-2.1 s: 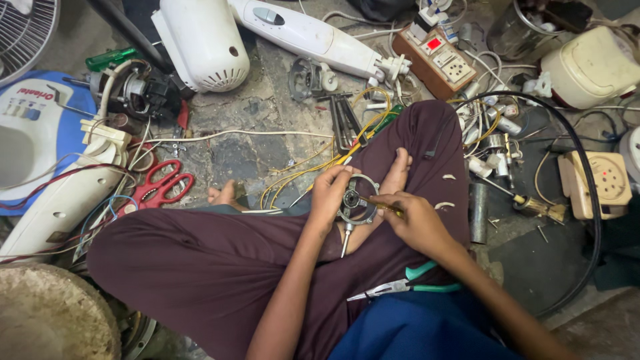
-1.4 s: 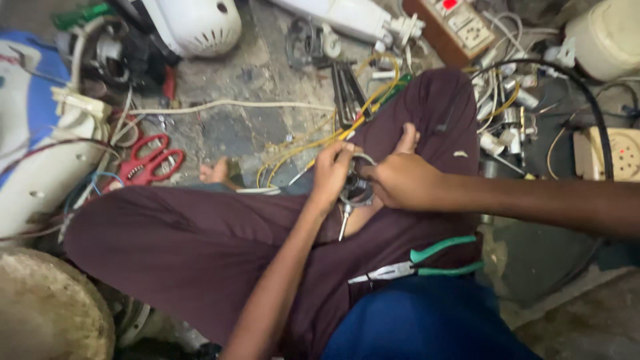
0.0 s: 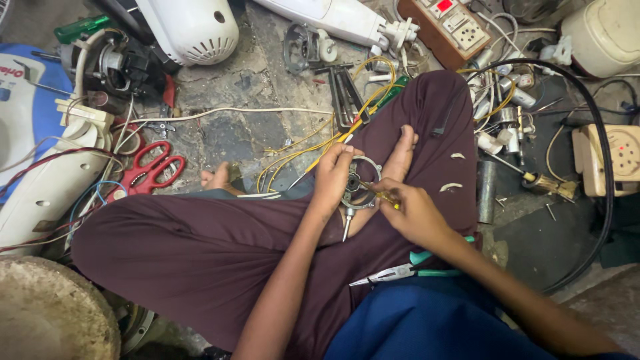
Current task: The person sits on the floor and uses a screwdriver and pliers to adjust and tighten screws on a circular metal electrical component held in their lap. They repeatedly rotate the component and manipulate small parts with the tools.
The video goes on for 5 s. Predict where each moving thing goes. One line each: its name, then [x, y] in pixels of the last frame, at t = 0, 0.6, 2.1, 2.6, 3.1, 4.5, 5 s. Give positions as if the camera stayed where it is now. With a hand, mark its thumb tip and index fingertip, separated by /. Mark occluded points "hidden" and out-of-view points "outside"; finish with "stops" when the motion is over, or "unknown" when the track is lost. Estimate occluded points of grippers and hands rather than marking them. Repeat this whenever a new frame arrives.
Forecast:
small yellow-handled screwdriver: [383, 195] [377, 191] [377, 194] [362, 180] [397, 178] [465, 166] [374, 180]
short off-white felt strip: [457, 156] [457, 156] [457, 156] [457, 156] [457, 156] [437, 160] hidden
left hand: [349, 149]/[358, 155] [347, 155]/[358, 157] [348, 150]/[358, 151] [349, 154]/[359, 158] [355, 153]/[359, 152] [325, 140]/[342, 147] [348, 192]/[331, 167]
right hand: [381, 202]/[373, 186] [368, 195]/[362, 185] [381, 206]/[374, 192] [388, 193]/[377, 185] [405, 191]/[407, 182] [445, 167]/[456, 159] [368, 189]/[370, 177]

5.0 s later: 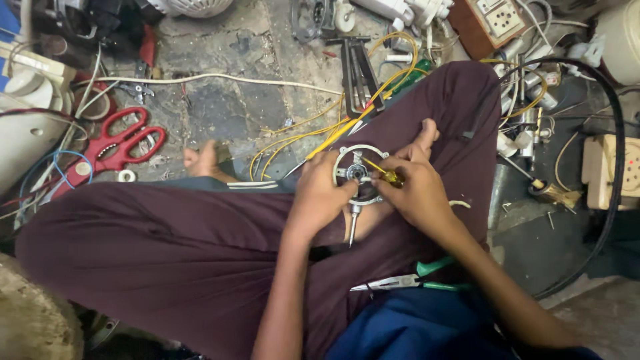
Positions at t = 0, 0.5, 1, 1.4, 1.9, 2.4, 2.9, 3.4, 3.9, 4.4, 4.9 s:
small yellow-handled screwdriver: [385, 173] [374, 172] [385, 174] [394, 209] [392, 207] [392, 205] [394, 203] [398, 200] [396, 204] [394, 203] [391, 194]
left hand: [352, 182]/[335, 150] [354, 183]/[337, 150] [357, 184]/[339, 151] [358, 184]/[340, 153] [360, 183]/[345, 165] [361, 182]/[347, 164] [352, 157]/[356, 152] [361, 179]/[354, 155] [361, 180]/[353, 155] [361, 181]/[353, 155] [362, 161]/[360, 157]
right hand: [377, 182]/[381, 169] [369, 182]/[374, 169] [380, 180]/[381, 161] [390, 220]/[383, 189] [390, 216]/[377, 187] [388, 212]/[375, 182] [391, 210]/[376, 182] [394, 207]/[382, 177] [396, 211]/[381, 184] [394, 210]/[380, 183] [393, 200]/[379, 185]

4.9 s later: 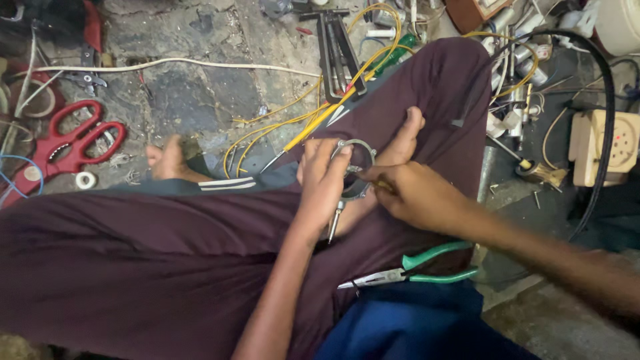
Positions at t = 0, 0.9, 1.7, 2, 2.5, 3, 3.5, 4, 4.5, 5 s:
circular metal motor end cover with stem: [348, 170] [347, 159] [348, 159] [349, 159] [346, 157] [347, 156] [347, 165] [346, 166] [342, 156] [351, 158]
left hand: [347, 150]/[344, 144] [341, 161]/[344, 135] [341, 162]/[344, 135] [343, 162]/[344, 135] [347, 160]/[343, 138] [348, 159]/[343, 138] [330, 141]/[341, 144] [331, 145]/[339, 137] [326, 132]/[333, 121] [335, 136]/[344, 132]
right hand: [382, 190]/[365, 174] [372, 180]/[362, 160] [367, 191]/[359, 166] [369, 191]/[360, 166] [373, 189]/[360, 164] [372, 189]/[361, 165] [370, 186]/[354, 171] [372, 191]/[354, 177] [375, 183]/[352, 169] [380, 188]/[367, 169]

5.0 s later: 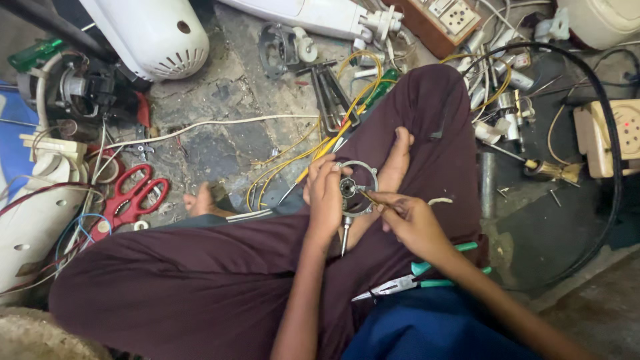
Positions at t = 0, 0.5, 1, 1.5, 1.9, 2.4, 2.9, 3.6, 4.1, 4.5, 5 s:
small yellow-handled screwdriver: [382, 203] [383, 206] [374, 203] [365, 199] [391, 221] [382, 214] stops
right hand: [381, 212]/[367, 196] [382, 213]/[368, 198] [376, 210]/[371, 197] [362, 202]/[357, 196] [387, 209]/[370, 205] [378, 218]/[372, 201] [377, 223]/[370, 205] [379, 227]/[365, 205] [378, 226]/[366, 204] [380, 228]/[365, 205] [382, 221]/[365, 204]

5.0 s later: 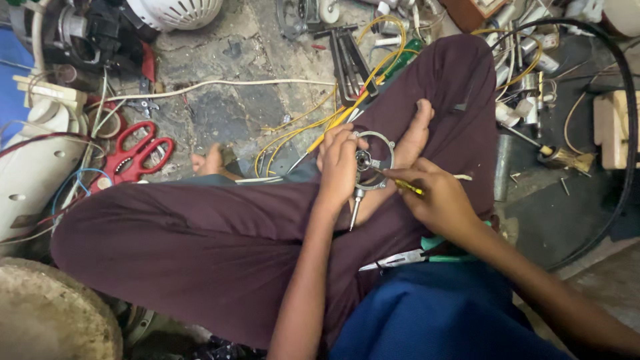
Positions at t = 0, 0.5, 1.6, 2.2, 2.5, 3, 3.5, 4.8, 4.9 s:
small yellow-handled screwdriver: [401, 183] [400, 184] [389, 172] [383, 165] [395, 178] [394, 177] [394, 177] [379, 164] [379, 156]
right hand: [401, 189]/[386, 170] [403, 195]/[385, 174] [387, 174]/[381, 168] [385, 167]/[382, 159] [393, 185]/[387, 178] [388, 185]/[383, 177] [388, 183]/[384, 173] [381, 156]/[380, 154] [385, 155]/[383, 157]

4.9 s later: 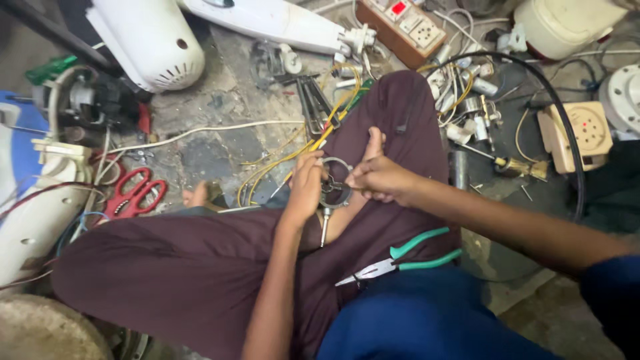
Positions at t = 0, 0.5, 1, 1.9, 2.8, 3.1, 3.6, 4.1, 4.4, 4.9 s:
small yellow-handled screwdriver: [349, 186] [361, 200] [361, 201] [362, 205] [363, 195] [348, 190] [363, 196] stops
left hand: [317, 167]/[324, 176] [315, 164]/[324, 174] [315, 166]/[324, 175] [314, 167]/[325, 176] [316, 168]/[323, 161] [313, 167]/[322, 163] [317, 166]/[325, 174] stops
right hand: [353, 184]/[353, 186] [361, 207]/[354, 195] [362, 209]/[353, 193] [363, 213]/[353, 197] [358, 186]/[351, 188] [347, 190]/[340, 188] [360, 200]/[351, 195] stops

